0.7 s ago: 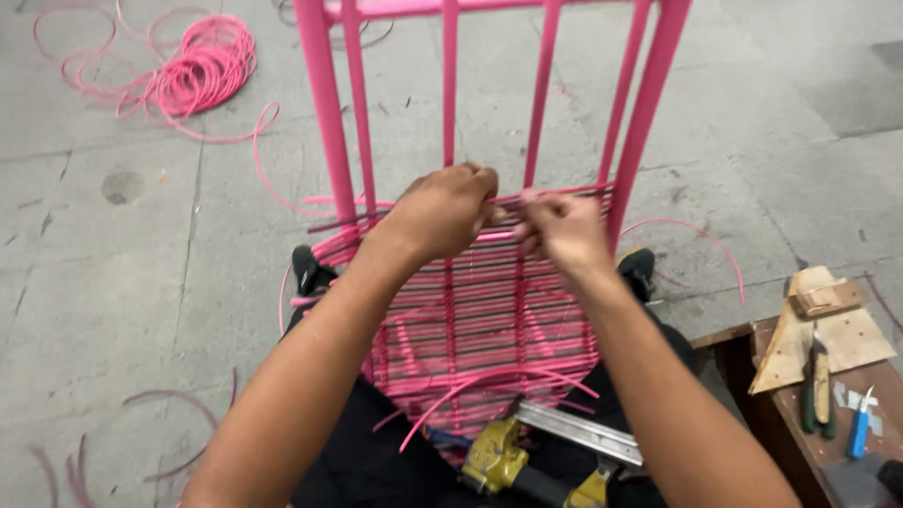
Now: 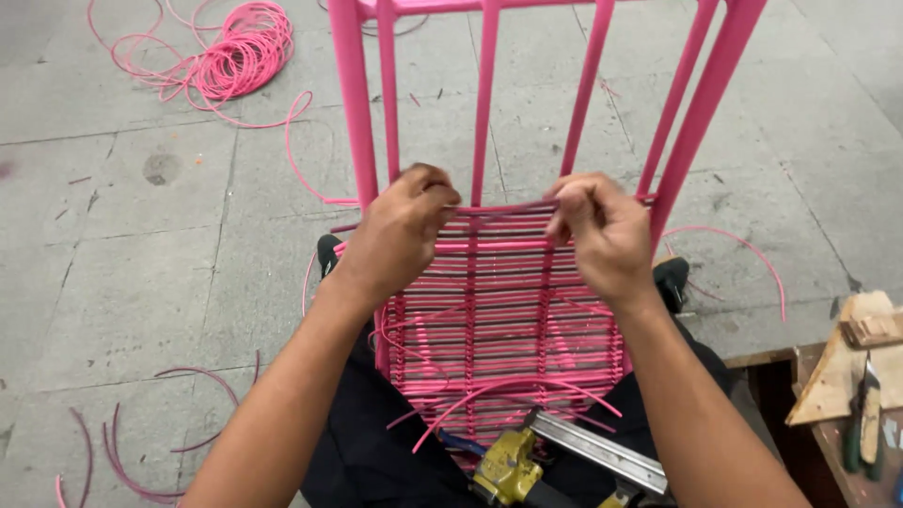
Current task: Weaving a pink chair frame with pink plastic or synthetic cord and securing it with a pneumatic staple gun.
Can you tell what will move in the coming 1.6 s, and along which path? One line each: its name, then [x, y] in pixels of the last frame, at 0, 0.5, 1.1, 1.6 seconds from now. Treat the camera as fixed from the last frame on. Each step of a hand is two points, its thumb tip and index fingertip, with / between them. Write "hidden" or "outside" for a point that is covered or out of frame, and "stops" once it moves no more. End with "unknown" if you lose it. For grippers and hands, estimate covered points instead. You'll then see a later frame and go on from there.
short pink cord piece: [508, 381] [508, 381] [542, 366] [631, 219]
left hand: [447, 212]/[457, 198] [501, 343]/[510, 337] [486, 377]/[498, 364] [485, 395]/[493, 375]
right hand: [565, 199]/[551, 203] [565, 335]/[565, 328] [598, 386]/[602, 382] [767, 269]/[766, 263]

